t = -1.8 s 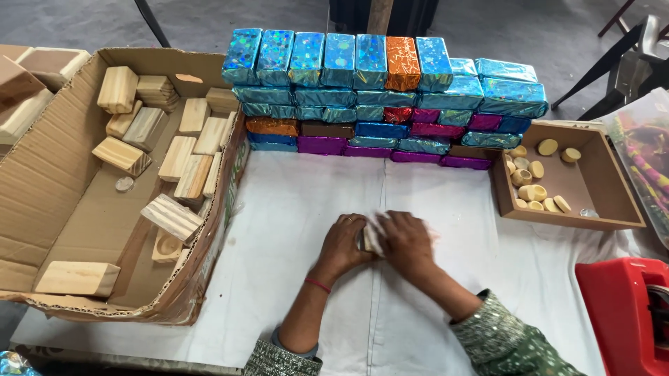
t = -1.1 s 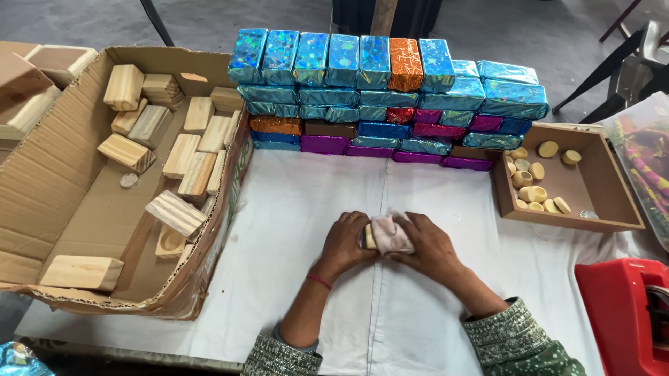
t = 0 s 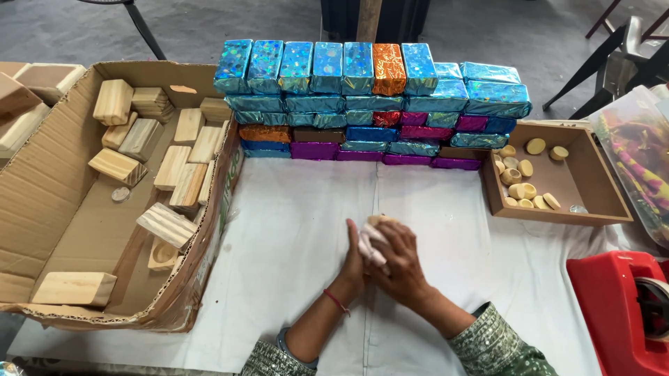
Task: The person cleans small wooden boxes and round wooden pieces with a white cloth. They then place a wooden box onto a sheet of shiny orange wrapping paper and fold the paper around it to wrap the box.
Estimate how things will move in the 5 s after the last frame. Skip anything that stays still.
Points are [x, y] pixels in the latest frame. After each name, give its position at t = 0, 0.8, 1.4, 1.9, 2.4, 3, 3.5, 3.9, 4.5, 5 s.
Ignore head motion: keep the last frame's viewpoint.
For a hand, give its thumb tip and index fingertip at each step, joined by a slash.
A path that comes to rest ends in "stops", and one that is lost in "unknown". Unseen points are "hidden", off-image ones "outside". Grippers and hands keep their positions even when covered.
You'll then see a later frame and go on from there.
small rectangular wooden box: [377, 232] [376, 247] [376, 247] [371, 233] [387, 264] [349, 240] [382, 250] [362, 233] [383, 262] [387, 232]
white cleaning cloth: [372, 247] [392, 224] [384, 245] [365, 268] [405, 249] [376, 255] [413, 238] [361, 272] [402, 244] [413, 252]
left hand: [346, 222]/[390, 225] [359, 219]/[383, 223] [369, 224]/[389, 230] [343, 219]/[383, 228] [390, 246]/[399, 246] [333, 226]/[332, 211] [372, 232]/[381, 220] [342, 222]/[352, 211] [377, 232]/[370, 217] [383, 238]/[364, 218]
right hand: [364, 257]/[368, 233] [391, 236]/[388, 215] [379, 252]/[379, 234] [365, 274]/[362, 252] [410, 229]/[394, 229] [359, 276]/[372, 243] [409, 235]/[407, 220] [363, 286]/[356, 262] [403, 239]/[393, 236] [414, 229]/[411, 217]

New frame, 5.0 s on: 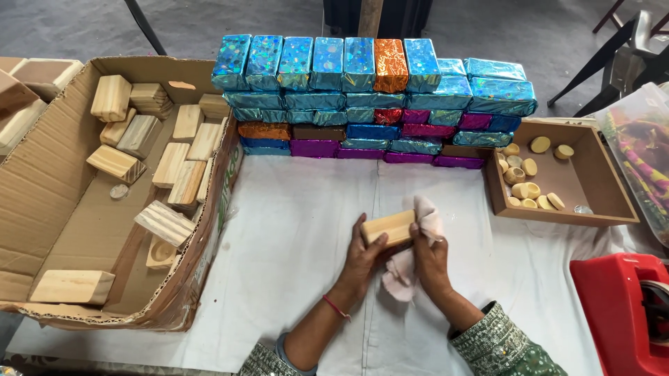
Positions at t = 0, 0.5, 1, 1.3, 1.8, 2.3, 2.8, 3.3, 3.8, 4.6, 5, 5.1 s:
small rectangular wooden box: [389, 229] [361, 224] [363, 237] [381, 259] [374, 247] [390, 267] [353, 231] [371, 234] [386, 225] [386, 226] [376, 229] [375, 228]
white cleaning cloth: [414, 249] [412, 243] [383, 256] [397, 234] [386, 260] [414, 232] [386, 257] [406, 256] [405, 240] [411, 249] [395, 233] [394, 233]
left hand: [384, 234]/[365, 214] [355, 220]/[334, 205] [360, 219]/[364, 213] [367, 224]/[386, 219] [363, 220]/[379, 215] [396, 248]/[380, 219] [345, 216]/[340, 205] [351, 223]/[356, 214] [377, 228]/[382, 219] [366, 227]/[372, 210] stops
right hand: [416, 225]/[413, 214] [414, 236]/[411, 231] [371, 265]/[373, 240] [385, 244]/[388, 223] [372, 266]/[374, 244] [412, 227]/[403, 226] [375, 264]/[376, 246] [377, 259]/[392, 227] [388, 241]/[406, 212] [419, 221]/[421, 205] [390, 245]/[406, 210] [387, 250]/[402, 213]

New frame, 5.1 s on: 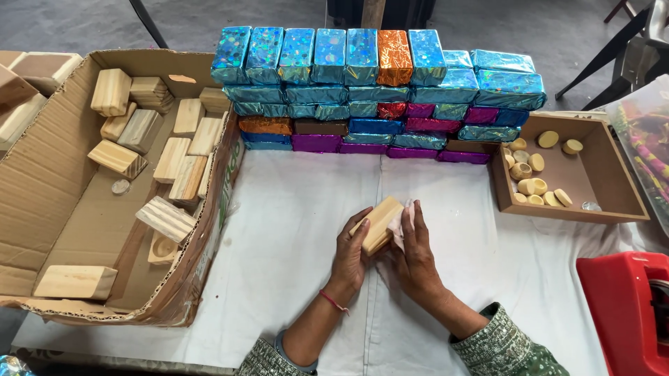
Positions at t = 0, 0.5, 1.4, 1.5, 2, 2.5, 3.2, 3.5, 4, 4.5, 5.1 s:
small rectangular wooden box: [377, 225] [372, 227] [384, 225] [383, 228] [370, 237] [379, 230] [370, 240] [356, 232] [386, 228] [388, 225] [378, 219]
white cleaning cloth: [397, 230] [391, 237] [417, 236] [412, 243] [412, 244] [377, 245] [386, 240] [373, 254] [411, 253] [408, 233] [410, 251]
left hand: [366, 220]/[373, 209] [363, 220]/[364, 212] [374, 225]/[373, 203] [372, 224]/[370, 201] [340, 212]/[370, 200] [356, 216]/[383, 211] [364, 219]/[370, 217] [341, 216]/[345, 207] [354, 215]/[364, 212] [370, 224]/[383, 217] [362, 227]/[367, 209]
right hand: [390, 247]/[406, 210] [383, 257]/[395, 220] [389, 249]/[412, 213] [386, 253]/[406, 218] [401, 246]/[405, 226] [375, 269]/[365, 247] [391, 248]/[387, 227] [364, 271]/[375, 231] [405, 240]/[408, 210] [411, 233]/[415, 202] [422, 233]/[413, 216]

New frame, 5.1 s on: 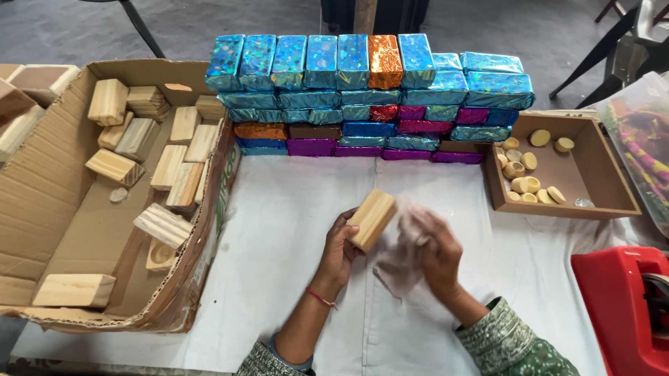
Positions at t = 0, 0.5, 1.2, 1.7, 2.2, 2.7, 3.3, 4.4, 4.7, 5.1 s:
small rectangular wooden box: [371, 219] [377, 225] [388, 225] [394, 221] [382, 227] [364, 219] [369, 236] [348, 225] [363, 227] [381, 221]
white cleaning cloth: [402, 251] [414, 251] [452, 236] [363, 220] [408, 221] [392, 235] [392, 229] [373, 251] [394, 234] [418, 220]
left hand: [355, 228]/[361, 210] [365, 228]/[367, 215] [382, 244]/[364, 208] [372, 243]/[363, 216] [379, 248]/[367, 218] [362, 217]/[361, 207] [358, 216]/[367, 204] [343, 209]/[343, 203] [348, 218]/[340, 213] [368, 222]/[367, 215]
right hand: [414, 232]/[405, 216] [417, 225]/[417, 221] [449, 252]/[445, 227] [368, 235]/[365, 219] [400, 247]/[399, 203] [378, 249]/[393, 215] [389, 246]/[384, 221] [364, 273]/[368, 236] [379, 252]/[393, 216] [407, 230]/[417, 210]

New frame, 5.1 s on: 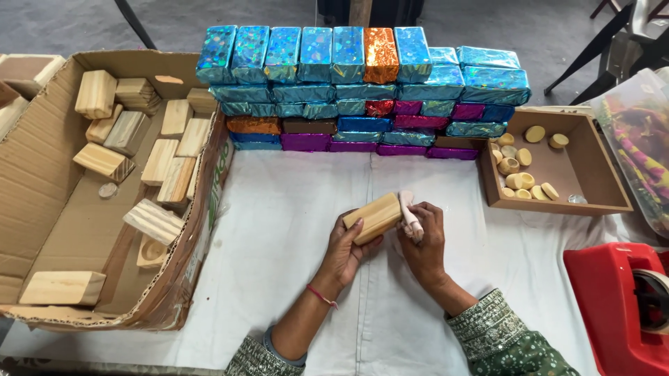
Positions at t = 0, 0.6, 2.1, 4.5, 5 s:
small rectangular wooden box: [373, 218] [371, 212] [375, 209] [391, 200] [395, 199]
white cleaning cloth: [410, 217] [393, 227] [502, 245] stops
left hand: [360, 219]/[360, 212] [361, 222]/[359, 206] [358, 220]/[350, 190] unknown
right hand: [399, 227]/[409, 207] [380, 244]/[396, 216] [387, 227]/[391, 196] [403, 220]/[406, 186] [404, 219]/[408, 184]

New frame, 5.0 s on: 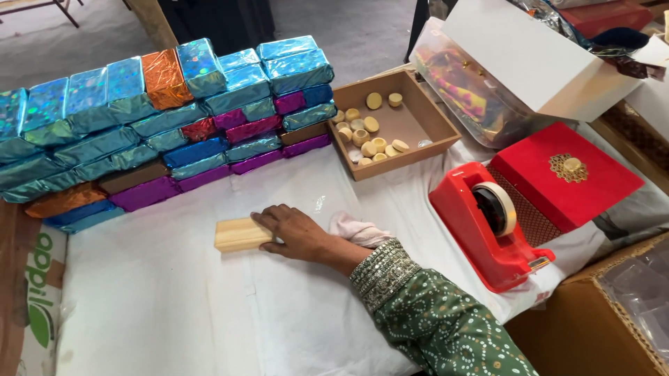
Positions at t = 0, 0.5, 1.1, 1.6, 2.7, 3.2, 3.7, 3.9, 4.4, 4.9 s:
small rectangular wooden box: [244, 234] [239, 235] [268, 223] [269, 226] [271, 227] [270, 224] [277, 218] [268, 221] [235, 223] [274, 220]
orange and silver foil wrapping sheet: hidden hidden [609, 34] [632, 40] [652, 54] [647, 46] [636, 31] [428, 124] [224, 281] [209, 261]
right hand: [261, 249]/[252, 214] [260, 249]/[249, 214] [463, 123]/[458, 111] [641, 68]/[647, 48] outside unknown

